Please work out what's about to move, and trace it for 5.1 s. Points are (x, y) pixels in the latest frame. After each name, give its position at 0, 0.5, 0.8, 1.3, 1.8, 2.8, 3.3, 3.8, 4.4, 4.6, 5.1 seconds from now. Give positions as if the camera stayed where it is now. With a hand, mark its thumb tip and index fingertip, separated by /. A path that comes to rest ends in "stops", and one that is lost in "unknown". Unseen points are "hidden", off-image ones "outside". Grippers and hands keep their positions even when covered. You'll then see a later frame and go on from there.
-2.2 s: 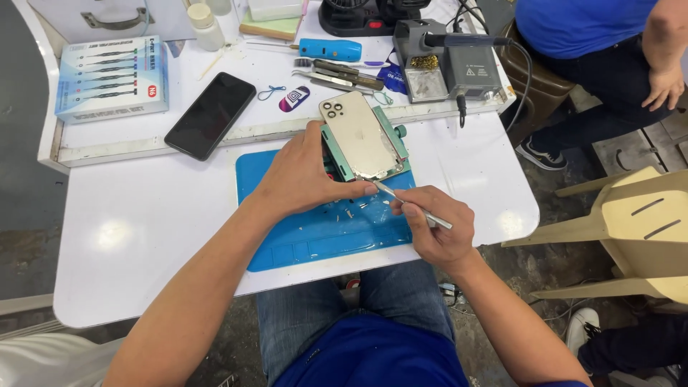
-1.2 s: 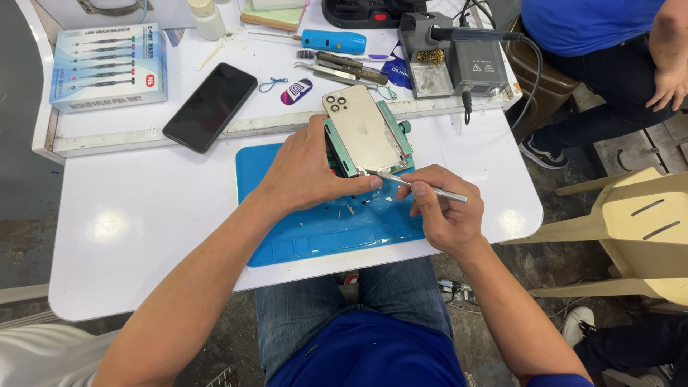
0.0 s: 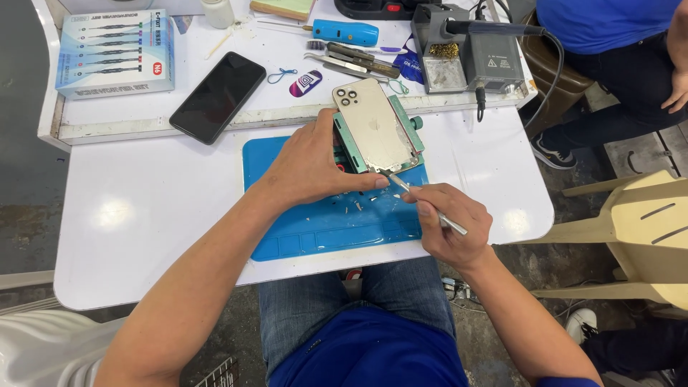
silver craft knife: (426, 204) (416, 209) (412, 204) (406, 197) (403, 197) (404, 201) (401, 198) (395, 202) (393, 201) (396, 197) (431, 188)
left hand: (391, 182)/(341, 117) (390, 184)/(341, 116) (389, 186)/(341, 115) (386, 186)/(341, 118) (384, 185)/(341, 118) (385, 190)/(342, 120) (385, 186)/(343, 121) (384, 188)/(342, 121) stops
right hand: (420, 199)/(408, 190) (407, 203)/(399, 196) (404, 200)/(397, 191) (400, 194)/(391, 188) (394, 193)/(387, 186) (396, 197)/(388, 188) (391, 193)/(383, 186) (380, 200)/(378, 188) (378, 200)/(373, 186) (376, 195)/(373, 181) (427, 187)/(419, 171)

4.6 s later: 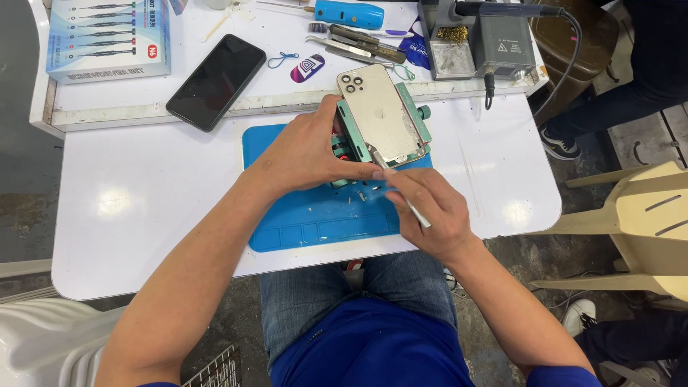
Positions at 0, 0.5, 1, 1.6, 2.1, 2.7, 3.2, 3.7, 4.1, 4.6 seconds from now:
gold phone clamped in green repair holder: (378, 114) (378, 114) (381, 115) (386, 108) (392, 125) (380, 92) (393, 109) (381, 111) stops
silver craft knife: (401, 188) (438, 178) (437, 148) (474, 135) (490, 141) (493, 138) (486, 144) (468, 157) (442, 139) (434, 136)
left hand: (388, 181)/(346, 110) (384, 181)/(346, 110) (370, 175)/(346, 103) (356, 173)/(358, 90) (356, 163)/(369, 116) (357, 158)/(347, 75) (367, 164)/(358, 93) (359, 172)/(341, 100) (361, 172)/(342, 95) (362, 168)/(347, 93)
right hand: (381, 186)/(378, 171) (434, 177)/(426, 161) (440, 141)/(430, 142) (483, 143)/(473, 128) (494, 150)/(482, 137) (498, 149)/(486, 137) (490, 153)/(482, 143) (470, 158)/(461, 149) (444, 141)/(436, 131) (439, 140)/(427, 133)

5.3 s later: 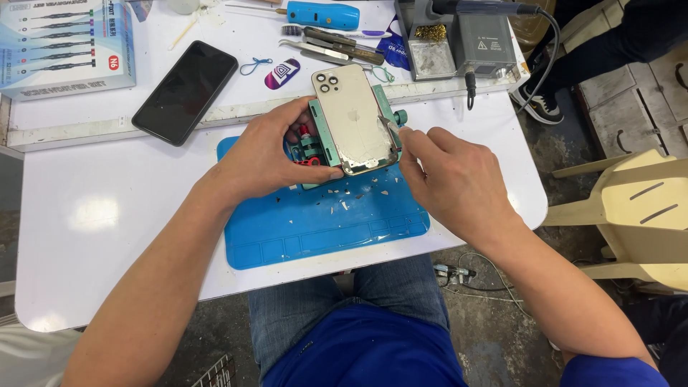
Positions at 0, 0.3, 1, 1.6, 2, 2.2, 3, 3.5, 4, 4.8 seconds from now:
right hand: (410, 148)/(405, 148) (411, 145)/(404, 141) (414, 143)/(408, 144) (418, 135)/(414, 145) (417, 137)/(411, 143) (414, 137)/(410, 143) (414, 146)/(408, 146) (414, 142)/(404, 143) (407, 144)/(404, 141) (417, 150)/(400, 137)

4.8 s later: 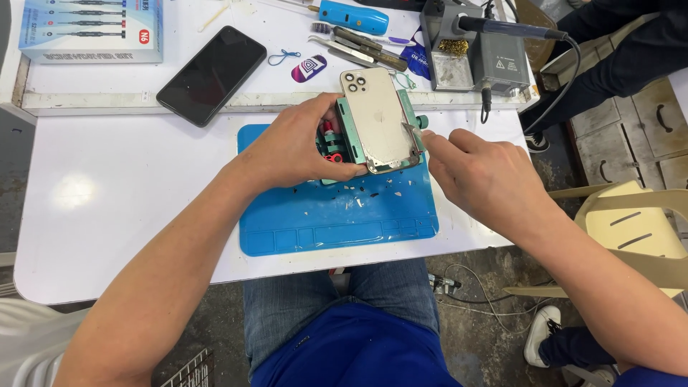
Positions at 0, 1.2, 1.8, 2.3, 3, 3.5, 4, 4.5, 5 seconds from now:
silver craft knife: (424, 138) (425, 137) (422, 137) (422, 136) (429, 138) (440, 142) (455, 137) (437, 144) (439, 140)
right hand: (440, 154)/(425, 141) (441, 149)/(436, 154) (437, 148)/(431, 151) (435, 151)/(427, 146) (439, 146)/(431, 146) (446, 142)/(434, 140) (451, 134)/(447, 132) (439, 144)/(430, 137) (444, 141)/(430, 134)

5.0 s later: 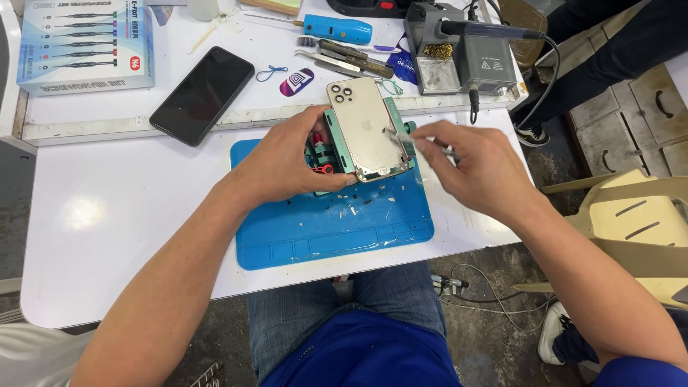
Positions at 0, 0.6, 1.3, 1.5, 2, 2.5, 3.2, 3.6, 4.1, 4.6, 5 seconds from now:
right hand: (429, 145)/(415, 139) (431, 150)/(421, 142) (424, 151)/(412, 150) (423, 151)/(410, 148) (426, 160)/(406, 146) (424, 156)/(406, 138) (427, 151)/(410, 140) (428, 141)/(423, 136) (426, 148)/(423, 143) (423, 148)/(414, 144) (426, 143)/(422, 144)

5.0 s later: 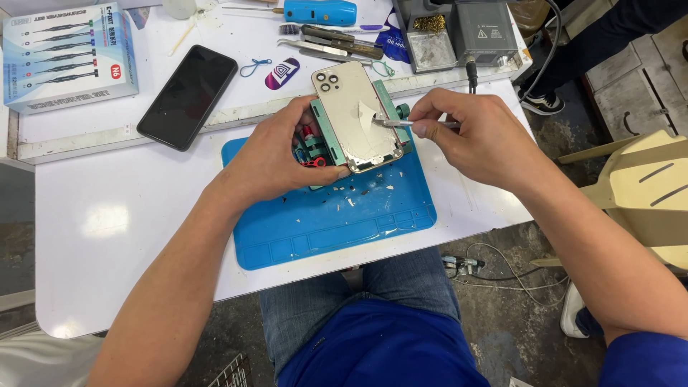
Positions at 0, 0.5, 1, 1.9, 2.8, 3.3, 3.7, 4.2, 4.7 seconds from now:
silver craft knife: (417, 124) (414, 115) (407, 115) (383, 82) (424, 151) (413, 135) (430, 101) (435, 112) (429, 105)
left hand: (347, 174)/(321, 100) (346, 173)/(320, 101) (346, 173)/(325, 100) (344, 175)/(321, 100) (345, 181)/(319, 101) (350, 180)/(316, 112) (339, 181)/(315, 101) (349, 182)/(313, 113) (347, 177)/(320, 96)
right hand: (420, 126)/(416, 128) (416, 116)/(411, 112) (413, 115)/(405, 111) (366, 106)/(374, 95) (437, 146)/(422, 158) (423, 140)/(412, 126) (429, 107)/(429, 102) (426, 121)/(416, 123) (416, 121)/(417, 100)

